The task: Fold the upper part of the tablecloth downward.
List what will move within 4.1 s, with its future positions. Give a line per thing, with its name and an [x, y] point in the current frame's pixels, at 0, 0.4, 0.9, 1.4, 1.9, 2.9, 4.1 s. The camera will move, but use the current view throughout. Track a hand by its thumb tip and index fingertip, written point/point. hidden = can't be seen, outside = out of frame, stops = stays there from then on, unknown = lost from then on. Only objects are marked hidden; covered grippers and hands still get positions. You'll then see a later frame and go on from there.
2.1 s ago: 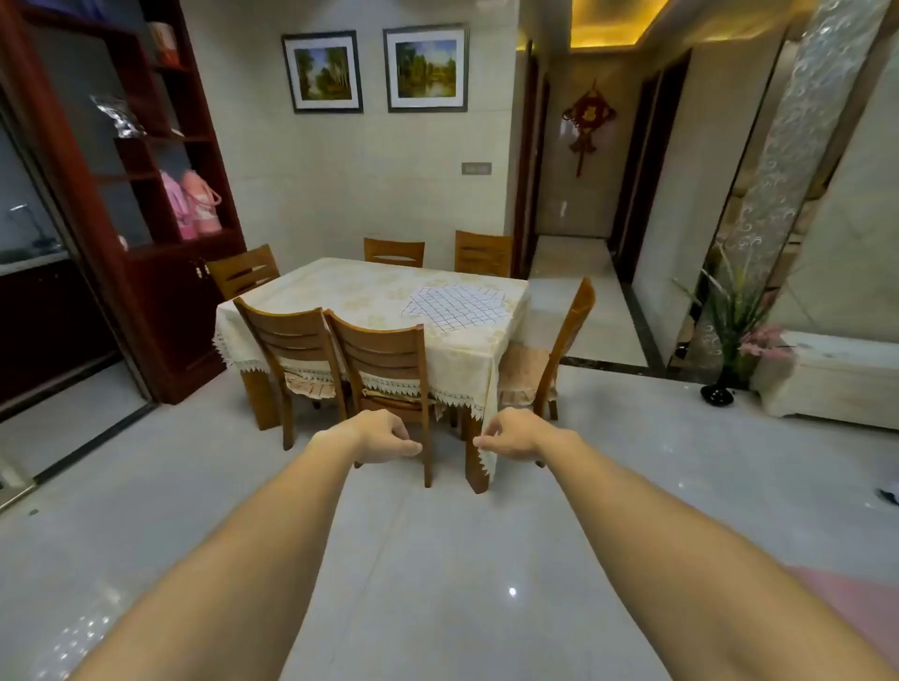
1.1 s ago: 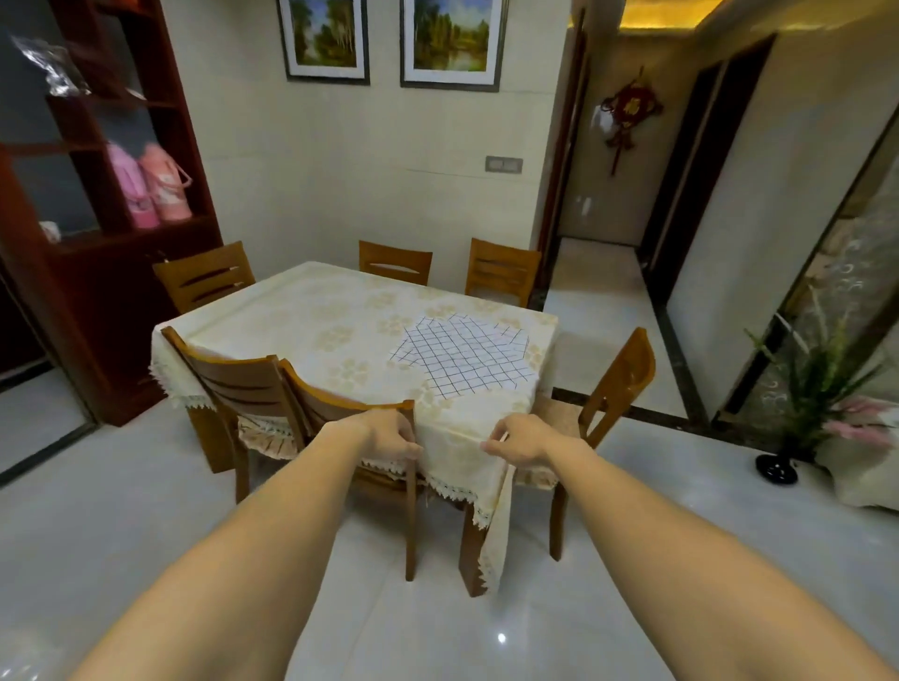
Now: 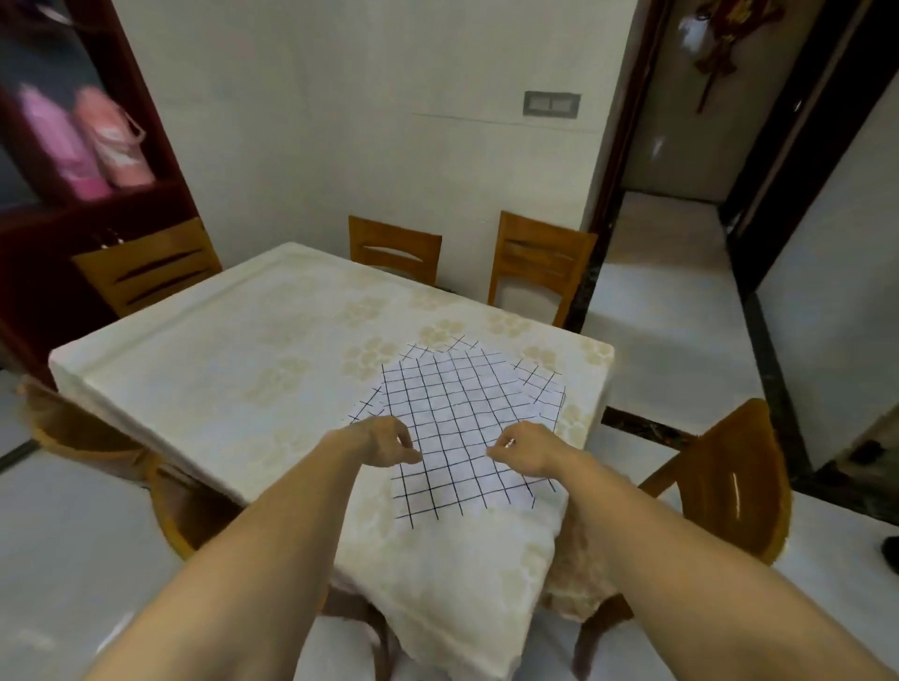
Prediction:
white black-grid cloth: [455, 428] [455, 428] [455, 428] [455, 428] [465, 422] [455, 399] [437, 367]
left hand: [422, 456]/[406, 454] [408, 421]/[399, 411] [430, 423]/[418, 395] [445, 428]/[431, 393] [418, 408]/[382, 400] [406, 400]/[393, 389] [402, 335]/[404, 336]
right hand: [486, 449]/[498, 454] [490, 413]/[500, 416] [473, 416]/[484, 393] [482, 418]/[498, 387] [501, 391]/[525, 386] [512, 376]/[514, 371] [447, 355]/[451, 331]

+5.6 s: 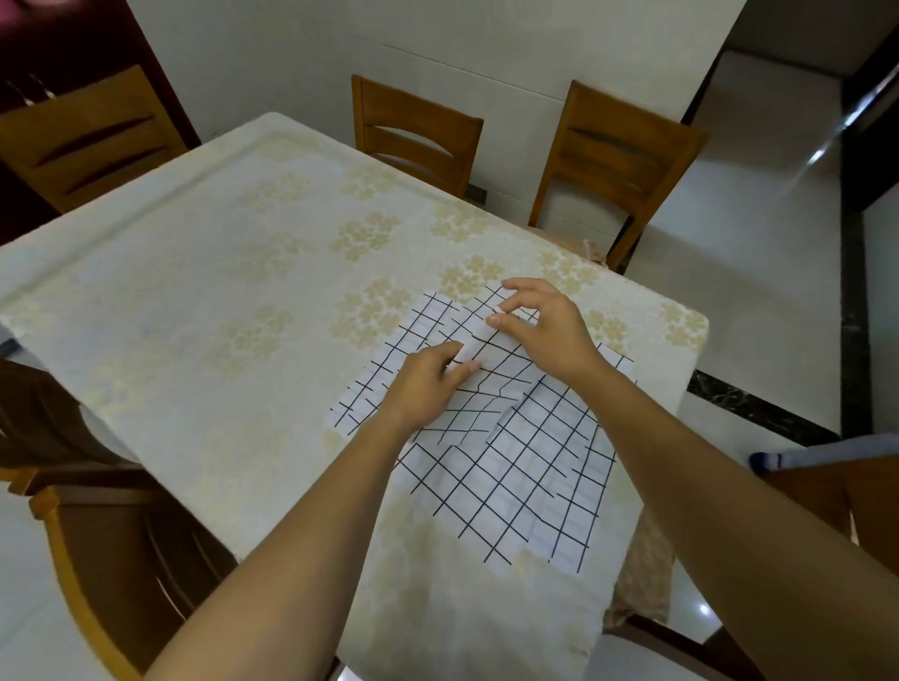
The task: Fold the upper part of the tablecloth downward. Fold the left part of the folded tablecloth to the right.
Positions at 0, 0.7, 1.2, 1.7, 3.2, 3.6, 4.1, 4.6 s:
white black-grid cloth: [485, 386] [498, 371] [460, 361] [469, 377] [490, 377] [491, 373] [477, 378] [470, 445]
left hand: [475, 359]/[458, 379] [471, 360]/[459, 372] [443, 326]/[447, 319] [450, 344]/[474, 339] [455, 343]/[453, 349] [465, 341]/[435, 342] [447, 362]/[432, 347] [446, 405]/[433, 407]
right hand: [489, 319]/[493, 317] [503, 304]/[509, 290] [481, 337]/[490, 331] [484, 344]/[482, 318] [521, 343]/[529, 356] [521, 336]/[530, 349] [515, 356]/[533, 377] [455, 406]/[469, 372]

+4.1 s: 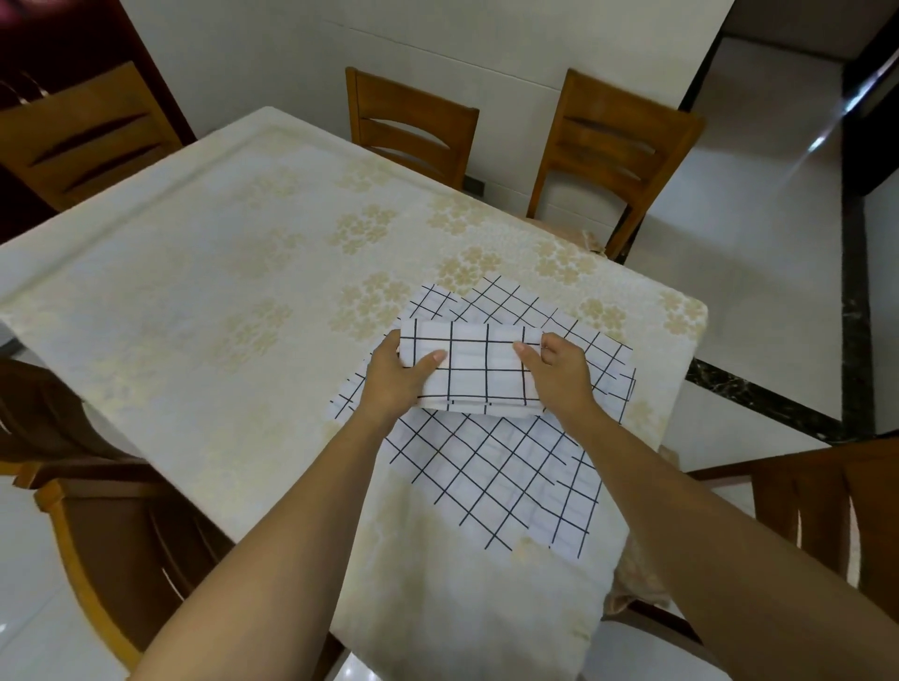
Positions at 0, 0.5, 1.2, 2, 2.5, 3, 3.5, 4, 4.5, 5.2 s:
white black-grid cloth: [475, 366] [469, 426] [303, 530] outside outside outside outside [41, 260] [45, 269] [47, 267]
left hand: [444, 351]/[429, 336] [443, 392]/[430, 394] [197, 503]/[200, 510] outside outside outside outside outside/[10, 235] outside/[9, 249] [21, 268]/[51, 236]
right hand: [512, 344]/[531, 365] [452, 392]/[466, 359] [349, 505]/[356, 502] outside/[30, 395] outside outside outside [31, 271]/[54, 263] [28, 274]/[71, 265] [20, 259]/[49, 239]

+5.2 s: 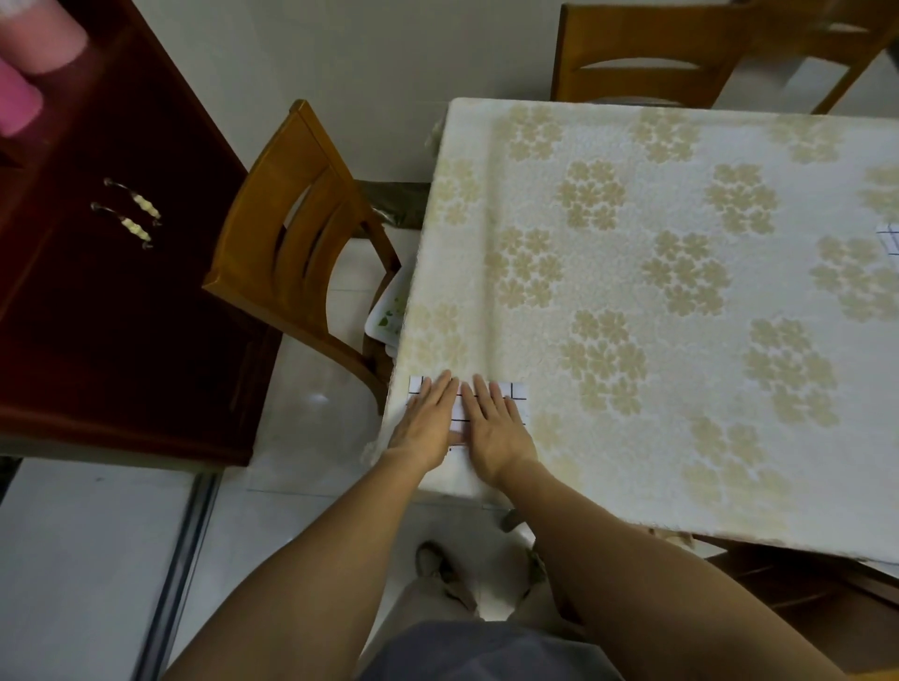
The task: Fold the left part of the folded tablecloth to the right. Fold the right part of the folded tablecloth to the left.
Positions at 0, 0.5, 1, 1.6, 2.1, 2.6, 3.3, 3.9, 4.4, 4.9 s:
left hand: [457, 431]/[452, 373] [470, 436]/[441, 376] [575, 398]/[555, 353] outside/[853, 501] outside outside outside outside outside outside
right hand: [467, 420]/[471, 379] [494, 414]/[523, 369] [650, 400]/[657, 361] outside outside outside outside outside outside outside

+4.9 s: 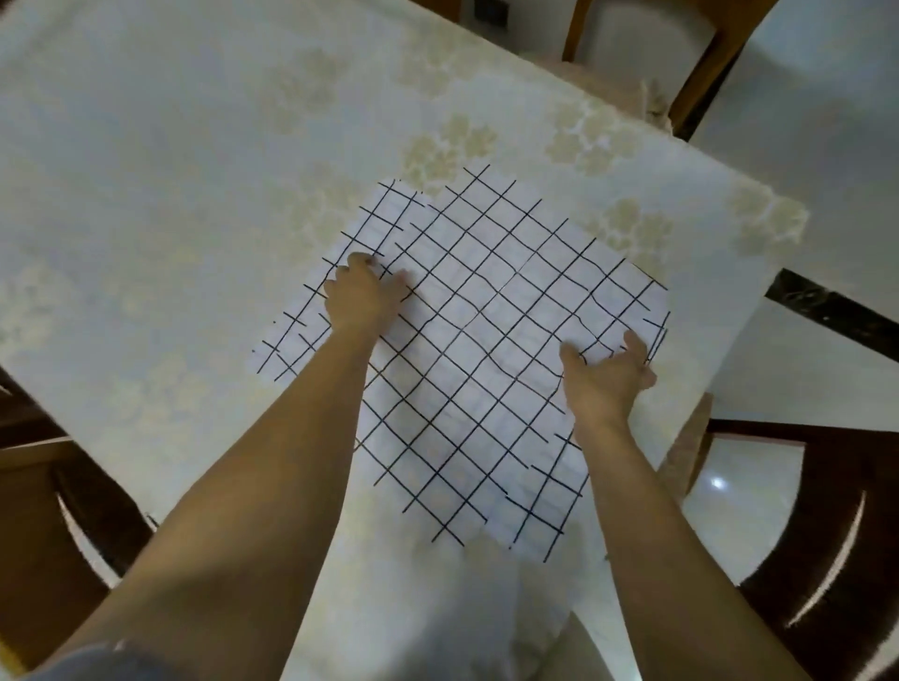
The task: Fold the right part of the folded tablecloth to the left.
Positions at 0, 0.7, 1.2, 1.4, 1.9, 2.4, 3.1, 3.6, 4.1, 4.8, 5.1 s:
white black-grid cloth: [485, 344] [418, 349] [360, 390] [350, 385] [355, 389] [356, 389] [280, 424] [268, 385] [300, 362] [375, 417] [345, 403]
left hand: [407, 270]/[370, 263] [262, 283]/[242, 332] [133, 328]/[134, 351] [121, 344]/[91, 321] [165, 390]/[144, 367] [163, 371]/[170, 375] [156, 374]/[146, 394] [119, 345]/[119, 374] [158, 351]/[59, 273] [238, 419]/[202, 339] [223, 400]/[164, 326]
right hand: [570, 346]/[628, 333] [546, 335]/[548, 321] [514, 341]/[514, 323] [509, 331]/[493, 317] [518, 338]/[505, 308] [479, 340]/[518, 277] [295, 369]/[303, 350] [311, 380]/[325, 380] [326, 350]/[347, 382] [444, 299]/[441, 310] [423, 329]/[428, 295]

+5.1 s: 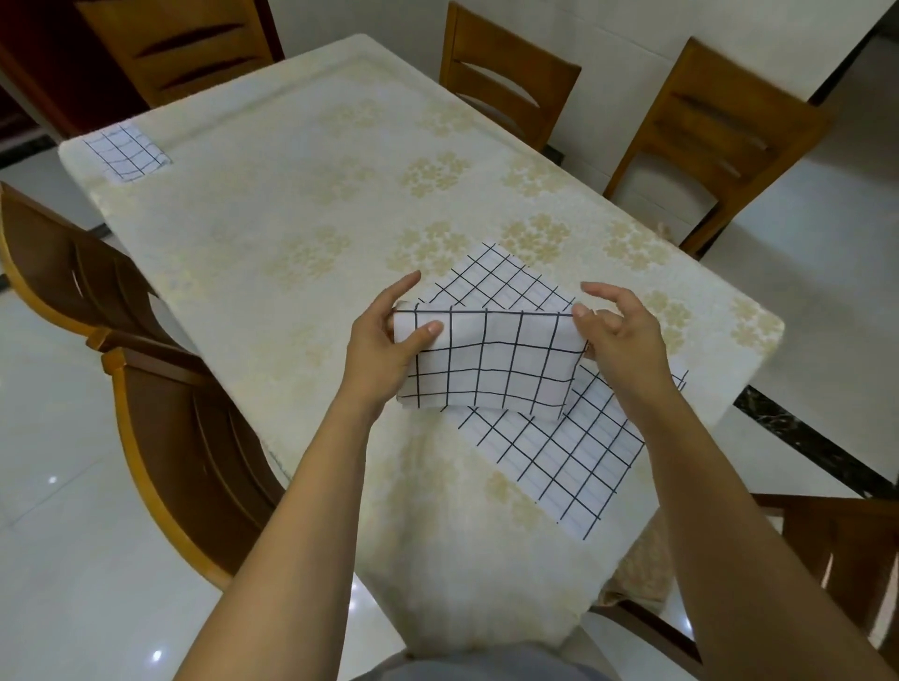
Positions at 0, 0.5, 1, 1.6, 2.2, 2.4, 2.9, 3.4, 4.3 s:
white black-grid cloth: [489, 358] [483, 348] [465, 348] [482, 363] [494, 374] [495, 377] [501, 370] [487, 416] [158, 465]
left hand: [441, 325]/[421, 274] [432, 309]/[427, 303] [450, 304]/[448, 303] [494, 347]/[488, 312] [483, 334]/[483, 357] [498, 357]/[487, 362] [457, 339]/[456, 347] [471, 366]/[469, 371] [61, 445]/[78, 407]
right hand: [577, 304]/[578, 289] [564, 321]/[566, 317] [476, 350]/[486, 315] [489, 323]/[490, 332] [496, 320]/[507, 303] [515, 306]/[522, 320] [554, 321]/[581, 357] [500, 365]/[514, 381] [221, 422]/[241, 419]

